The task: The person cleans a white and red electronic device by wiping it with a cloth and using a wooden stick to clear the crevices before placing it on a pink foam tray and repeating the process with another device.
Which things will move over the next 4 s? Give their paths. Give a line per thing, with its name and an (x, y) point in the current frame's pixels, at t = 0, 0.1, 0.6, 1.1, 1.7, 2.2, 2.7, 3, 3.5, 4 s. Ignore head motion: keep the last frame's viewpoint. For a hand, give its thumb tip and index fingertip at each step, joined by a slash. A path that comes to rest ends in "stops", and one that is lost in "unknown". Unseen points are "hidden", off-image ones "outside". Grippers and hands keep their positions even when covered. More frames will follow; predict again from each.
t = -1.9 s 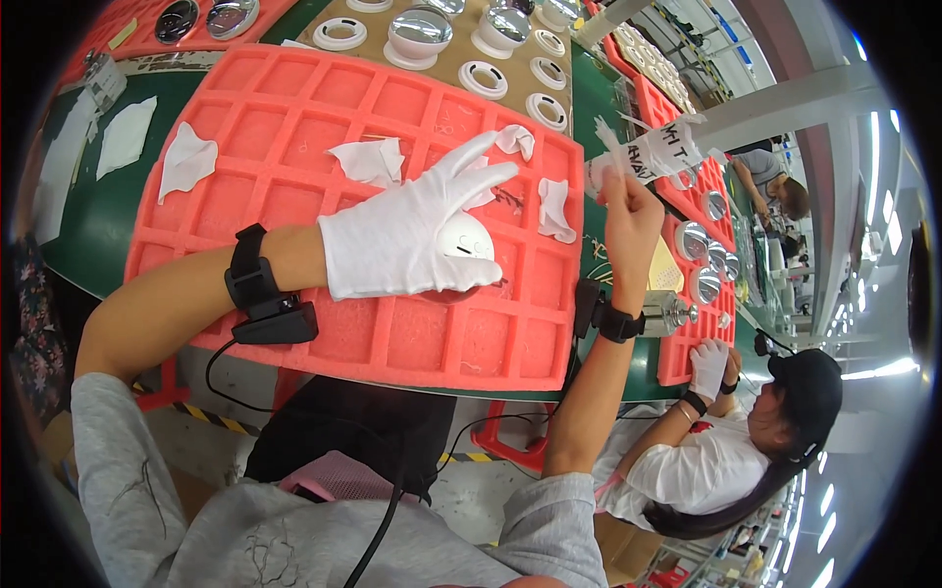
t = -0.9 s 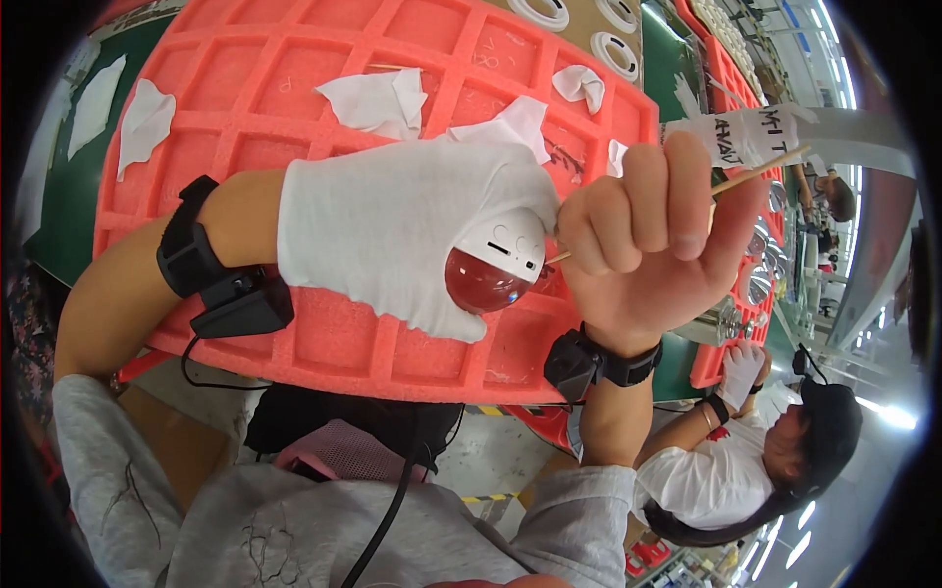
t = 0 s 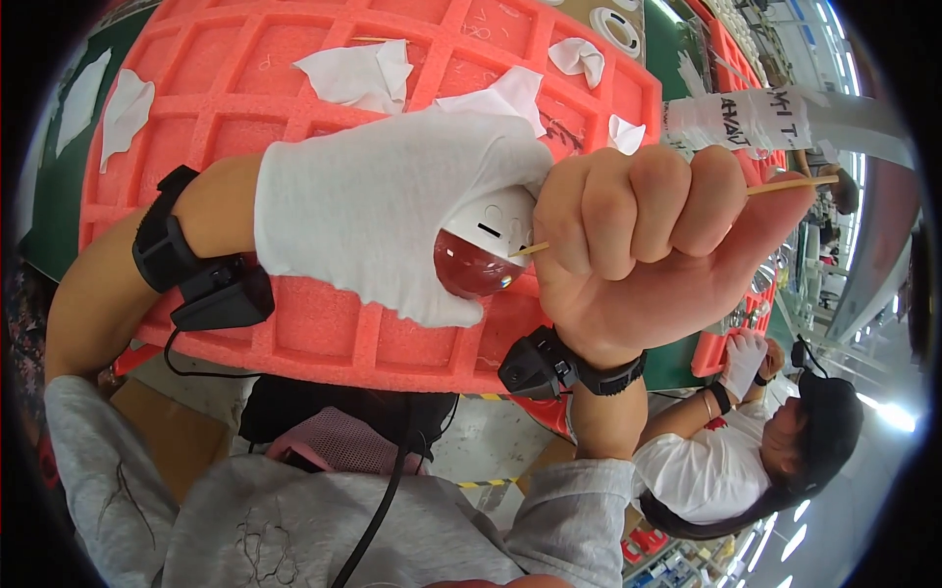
thin wooden stick: (677, 210) (676, 212) (672, 221) (652, 177) (656, 166) (619, 164) (604, 156) (598, 155) (594, 165) (592, 166)
left hand: (470, 294)/(532, 208) (465, 294)/(522, 210) (467, 294)/(533, 209) (466, 291)/(531, 200) (467, 292)/(528, 206) (470, 293)/(543, 202) (473, 286)/(553, 189) (467, 290)/(551, 192) (472, 299)/(551, 200) (466, 297)/(539, 194)

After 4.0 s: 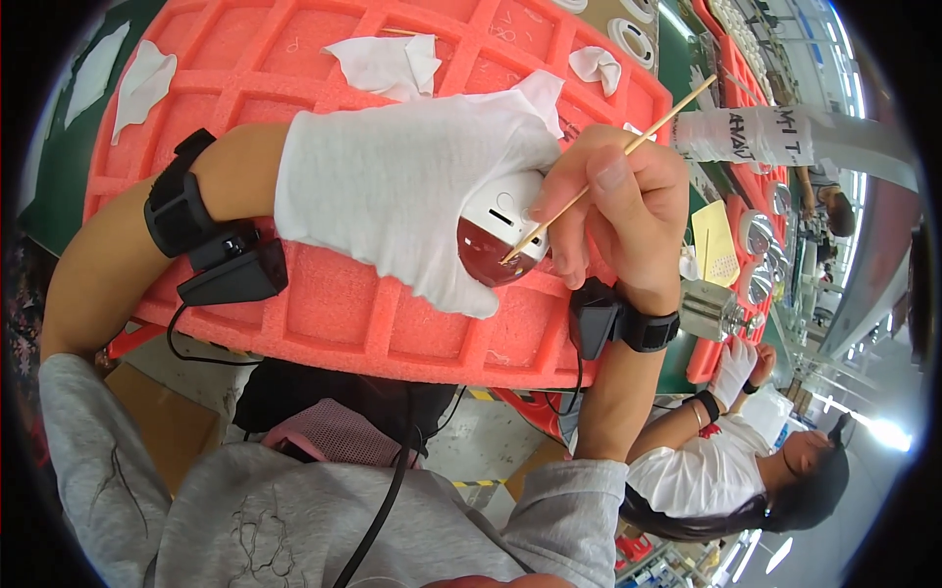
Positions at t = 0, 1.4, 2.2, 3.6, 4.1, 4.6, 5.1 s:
thin wooden stick: (612, 166) (561, 205) (589, 215) (568, 215) (598, 205) (574, 216) (536, 225)
left hand: (480, 288)/(556, 191) (465, 298)/(547, 189) (459, 298)/(547, 195) (476, 276)/(509, 203) (472, 287)/(540, 213) (470, 285)/(546, 194) (468, 284)/(525, 211)
right hand: (599, 148)/(546, 207) (553, 217)/(552, 192) (549, 227)/(564, 202) (531, 226)/(576, 209) (557, 228)/(580, 203) (577, 221)/(581, 198) (579, 230)/(552, 207)

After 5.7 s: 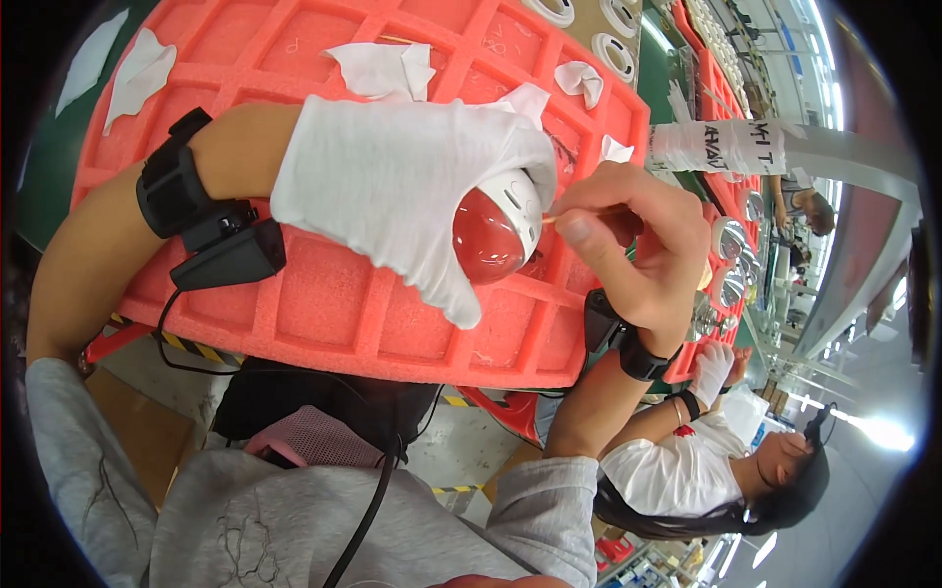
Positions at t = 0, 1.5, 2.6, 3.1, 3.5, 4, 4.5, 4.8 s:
thin wooden stick: (553, 218) (518, 224) (522, 250) (518, 246) stops
left hand: (456, 283)/(533, 185) (464, 264)/(508, 203) (476, 256)/(528, 219) (473, 256)/(516, 219) (481, 251)/(520, 218) (481, 255)/(523, 218) (477, 261)/(521, 224) (482, 251)/(520, 219)
right hand: (561, 226)/(560, 212) (545, 229)/(557, 225) (535, 278)/(532, 264) (540, 267)/(537, 258) (542, 259)/(543, 256) (535, 264)/(531, 266) stops

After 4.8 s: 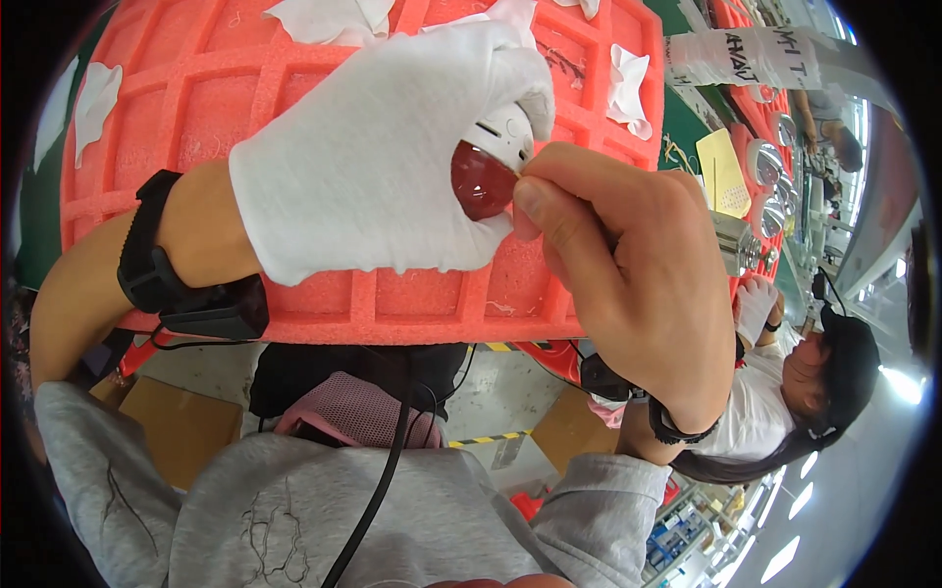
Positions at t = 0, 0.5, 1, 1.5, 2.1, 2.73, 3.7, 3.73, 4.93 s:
white and red round electronic device: (490, 162) (486, 157) (486, 170) (486, 159) (465, 151) (456, 156) (474, 161) (472, 159) (466, 148)
thin wooden stick: (518, 176) (518, 179) (501, 180) (644, 71) (616, 68) (578, 70) (564, 65) (564, 66) (585, 47)
left hand: (484, 188)/(520, 143) (471, 196)/(521, 141) (467, 207)/(520, 147) (483, 226)/(516, 139) (434, 154)/(474, 147) (372, 109)/(452, 113) (440, 122)/(463, 111) (438, 121)/(460, 109) (416, 104)/(450, 96)
right hand: (540, 193)/(542, 201) (533, 194)/(525, 220) (525, 187)/(531, 214) (643, 89)/(579, 103) (620, 8)/outside (563, 9)/(520, 3) (543, 8)/outside (544, 8)/outside (603, 63)/(568, 68)

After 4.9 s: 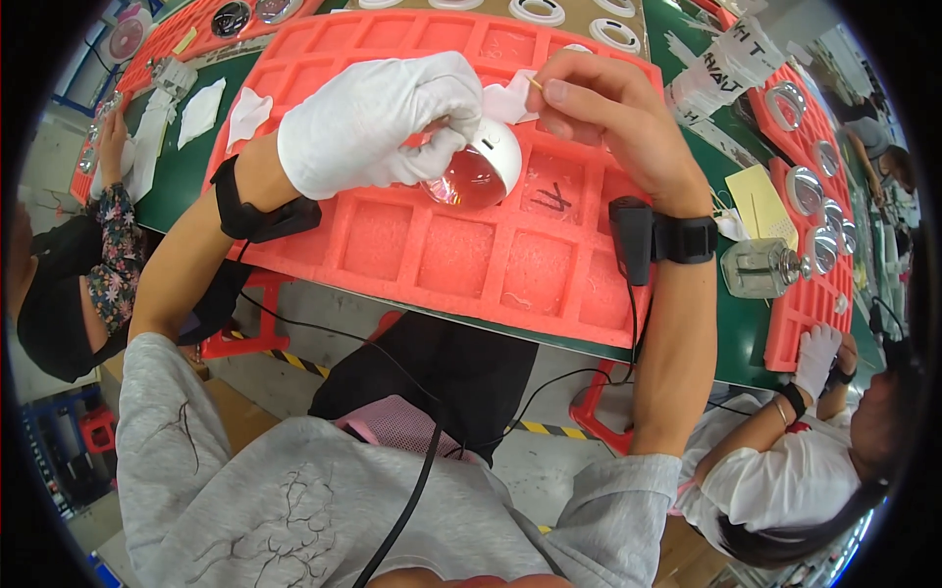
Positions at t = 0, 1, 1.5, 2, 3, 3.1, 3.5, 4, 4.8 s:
white and red round electronic device: (474, 163) (503, 174) (500, 182) (505, 192) (510, 200) (511, 201) (491, 180) (493, 184) (506, 205)
thin wooden stick: (537, 84) (592, 23) (457, 136) (492, 35) (544, 60) (550, 55) (561, 71) (575, 71) outside
left hand: (444, 138)/(454, 126) (505, 221)/(530, 139) (471, 245)/(527, 165) (478, 252)/(513, 200) (493, 232)/(524, 180) (499, 235)/(528, 183) (486, 222)/(518, 159) (486, 240)/(530, 168) (497, 219)/(517, 200)
right hand: (549, 90)/(533, 102) outside outside/(515, 61) outside/(495, 31) outside/(559, 50) outside/(560, 53) outside/(587, 51) (633, 7)/(603, 73) outside/(521, 74)

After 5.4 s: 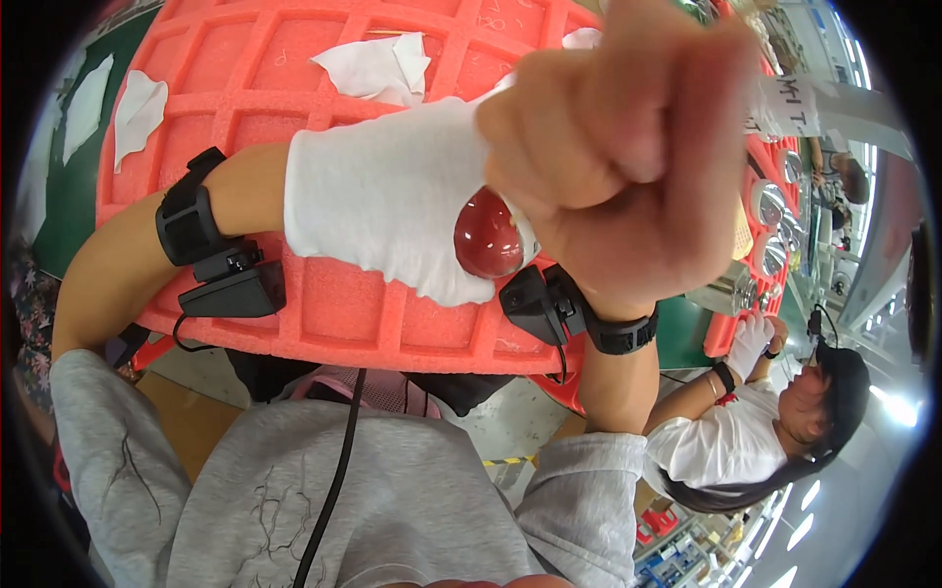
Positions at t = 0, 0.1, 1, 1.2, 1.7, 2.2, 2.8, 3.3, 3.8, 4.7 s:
white and red round electronic device: (495, 234) (491, 236) (489, 225) (481, 242) (477, 242) (482, 220) (479, 231) (493, 220) (486, 234) (480, 235)
thin wooden stick: (743, 12) (686, 34) (519, 216) (596, 40) (573, 149) (550, 233) (568, 262) (581, 284) hidden hidden
left hand: (487, 283)/(500, 245) (480, 285)/(484, 250) (474, 274)/(483, 239) (460, 280)/(471, 244) (453, 268)/(441, 248) (466, 268)/(465, 234) (442, 257)/(464, 224) (474, 283)/(509, 207) (454, 296)/(444, 259) (455, 285)/(439, 246)
right hand: (679, 54)/(592, 194) (654, 63)/(577, 206) (668, 37)/(581, 153) (700, 81)/(555, 190) (587, 205)/(518, 232) (576, 84)/(501, 146) (724, 140)/(551, 267) (809, 87)/(677, 206) (846, 106)/(613, 257) outside/(595, 173)

